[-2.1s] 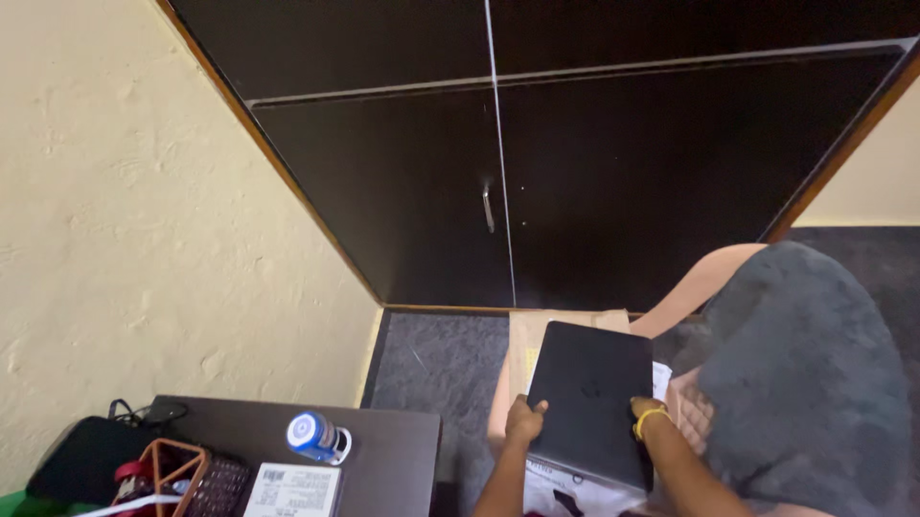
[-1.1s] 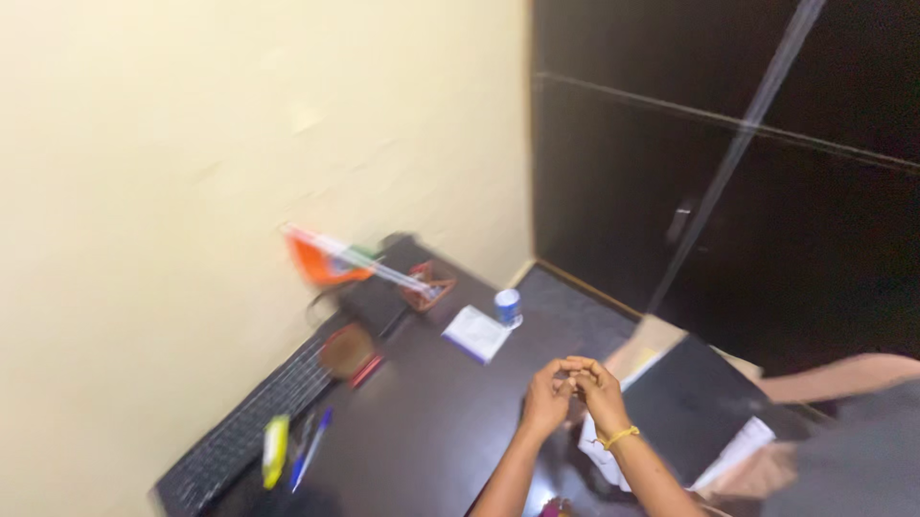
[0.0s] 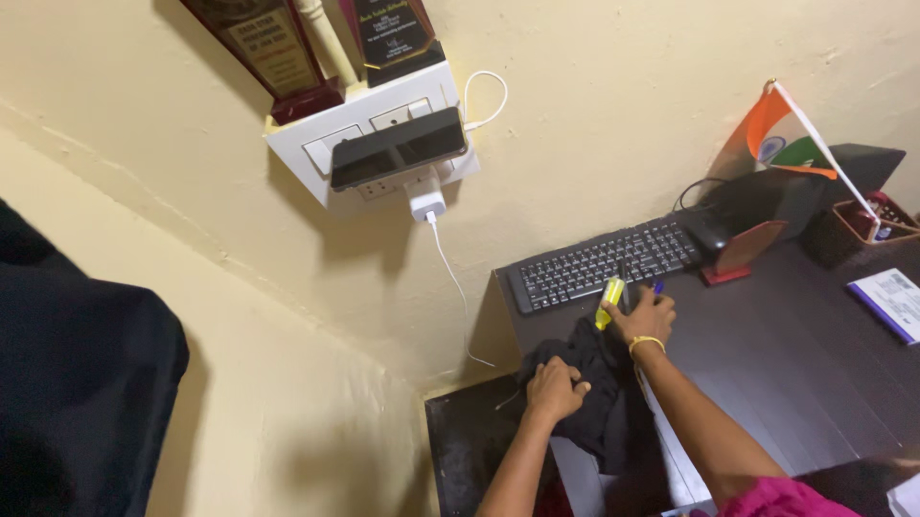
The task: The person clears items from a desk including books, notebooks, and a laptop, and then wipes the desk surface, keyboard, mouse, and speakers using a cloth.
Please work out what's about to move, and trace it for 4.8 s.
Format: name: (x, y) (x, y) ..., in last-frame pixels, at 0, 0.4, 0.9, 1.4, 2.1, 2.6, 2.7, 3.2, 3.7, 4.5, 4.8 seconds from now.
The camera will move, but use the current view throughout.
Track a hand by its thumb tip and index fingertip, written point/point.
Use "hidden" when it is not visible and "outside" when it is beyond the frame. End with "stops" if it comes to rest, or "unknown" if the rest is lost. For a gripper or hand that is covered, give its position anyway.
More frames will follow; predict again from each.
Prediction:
yellow glue bottle: (609, 302) (621, 290) (644, 299) (633, 313) (721, 322) (727, 344) (727, 342) (731, 340) (752, 339) (682, 351) (619, 378)
blue pen: (657, 290) (658, 296) (725, 300) (687, 302) (733, 347) (737, 360) (734, 361) (745, 363) (775, 360) (705, 377) (642, 417)
black pen: (628, 294) (628, 294) (628, 294) (668, 312) (743, 366) (763, 344) (763, 348) (771, 351) hidden hidden hidden
white and purple stamp pad box: (891, 303) (891, 303) (891, 303) (891, 303) (891, 303) (896, 299) (894, 300) (814, 338) (830, 349) (745, 352) (681, 381)
blue and white stamp: outside outside outside outside outside outside outside outside outside (814, 339) (774, 358)
left hand: (585, 388)/(576, 378) (601, 317)/(621, 302) (640, 309)/(640, 295) (651, 309)/(645, 307) (760, 329)/(746, 320) (770, 337)/(758, 329) (772, 345)/(764, 333) (774, 346)/(769, 336) (816, 337)/(802, 331) (733, 345)/(717, 339) (668, 377)/(655, 364)
right hand: (603, 305)/(644, 289) (663, 320)/(659, 308) (716, 306)/(727, 309) (682, 318)/(696, 312) (789, 311)/(738, 316) (856, 311)/(883, 294) (847, 315)/(893, 291) (803, 353)/(843, 328) (852, 363)/(852, 332) (815, 346)/(839, 303) (791, 342)/(770, 342)

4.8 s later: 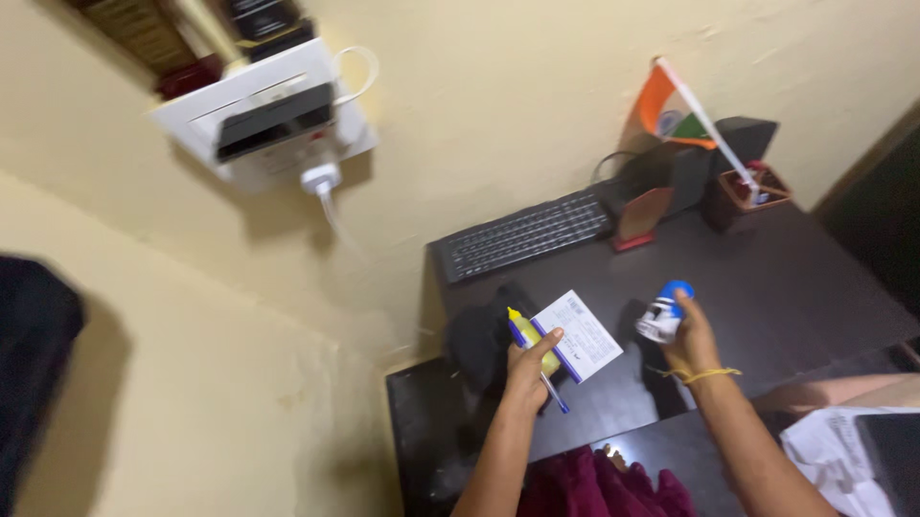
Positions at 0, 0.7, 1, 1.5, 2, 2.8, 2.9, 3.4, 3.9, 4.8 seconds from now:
yellow glue bottle: (532, 340) outside outside outside outside outside outside outside outside outside
blue pen: (539, 369) outside outside outside outside outside outside outside outside outside
white and purple stamp pad box: (576, 336) (512, 481) outside outside outside outside outside outside outside outside
blue and white stamp: (666, 312) (568, 466) (582, 500) outside outside outside outside outside outside outside
left hand: (560, 332)/(554, 322) (490, 469)/(488, 449) outside/(505, 502) outside outside outside outside outside outside outside
right hand: (669, 293)/(658, 296) (524, 433)/(522, 445) (535, 480)/(522, 479) outside outside outside outside outside outside outside

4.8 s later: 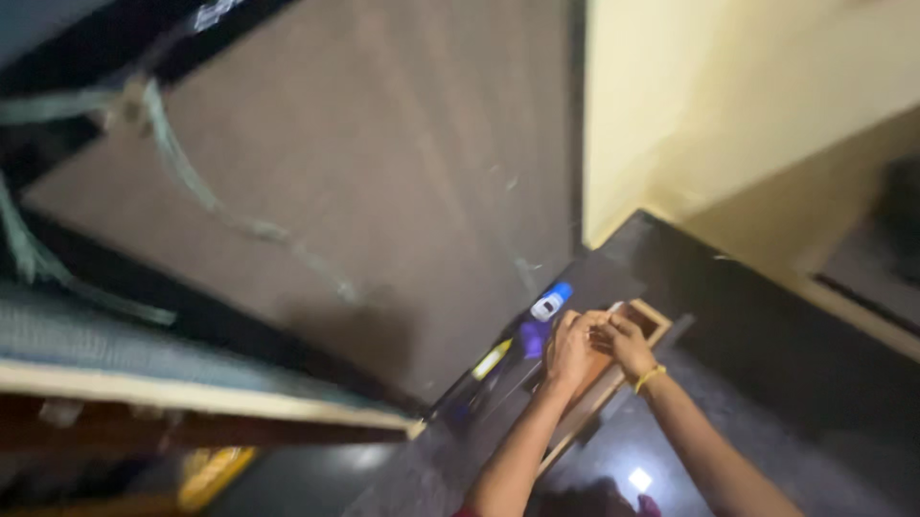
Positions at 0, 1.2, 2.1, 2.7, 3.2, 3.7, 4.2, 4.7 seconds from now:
left hand: (586, 334)/(593, 319) outside outside outside outside outside outside outside
right hand: (598, 325)/(589, 319) outside outside outside outside outside outside outside

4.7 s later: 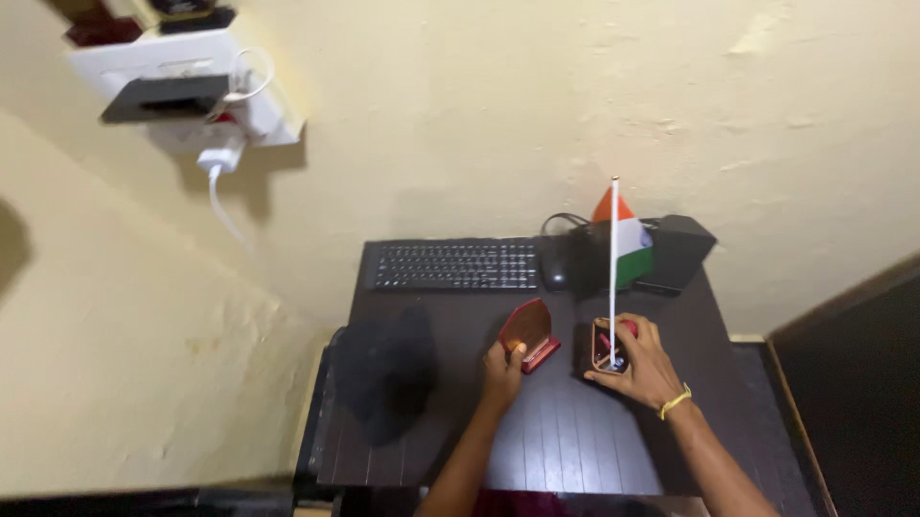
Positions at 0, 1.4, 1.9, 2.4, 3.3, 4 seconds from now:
small red-brown plaque: (529, 335) outside outside outside outside outside
brown pen holder: (612, 346) outside outside outside outside outside
small Indian flag: (622, 238) (309, 509) (293, 467) (255, 473) (301, 453) (261, 471)
left hand: (521, 345)/(518, 342) outside outside outside outside outside
right hand: (587, 379)/(600, 321) outside outside/(195, 516) outside outside (228, 510)/(215, 493)

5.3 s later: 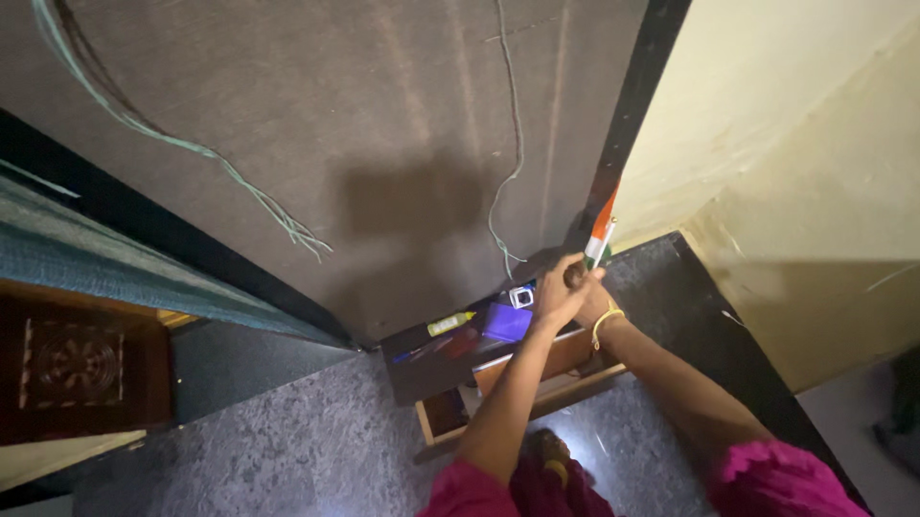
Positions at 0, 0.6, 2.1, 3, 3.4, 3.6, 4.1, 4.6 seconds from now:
brown pen holder: hidden (578, 284) (625, 311) hidden hidden hidden hidden hidden
small Indian flag: (601, 237) (561, 241) (565, 277) hidden hidden hidden hidden hidden
left hand: (592, 271)/(579, 253) (550, 268)/(544, 257) outside outside outside outside outside outside
right hand: (567, 299)/(562, 283) (573, 326)/(563, 318) outside outside outside outside outside outside

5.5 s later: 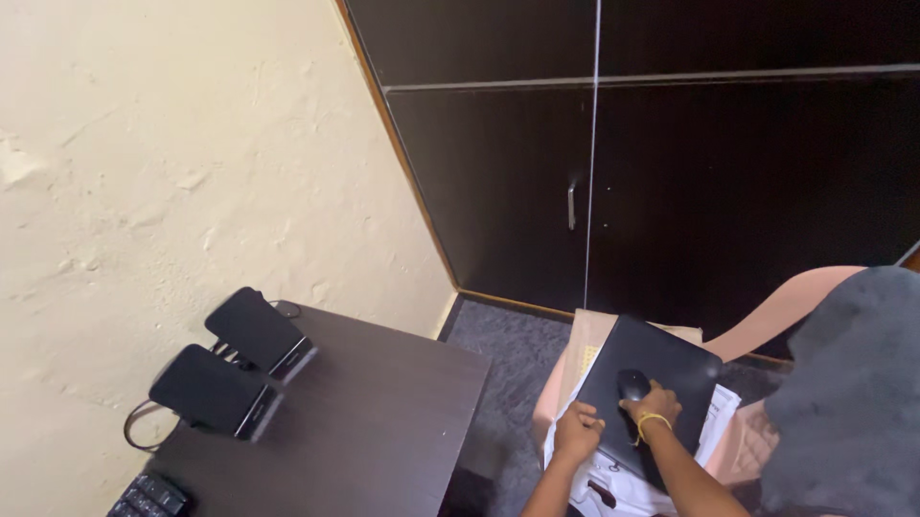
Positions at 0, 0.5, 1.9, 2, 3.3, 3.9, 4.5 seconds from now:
black keyboard: (148, 498) (148, 498) (148, 498) (148, 498) outside outside outside
left hand: (602, 426)/(594, 416) (607, 426)/(595, 410) outside outside outside outside outside
right hand: (617, 404)/(651, 378) (621, 407)/(657, 377) outside outside outside outside outside

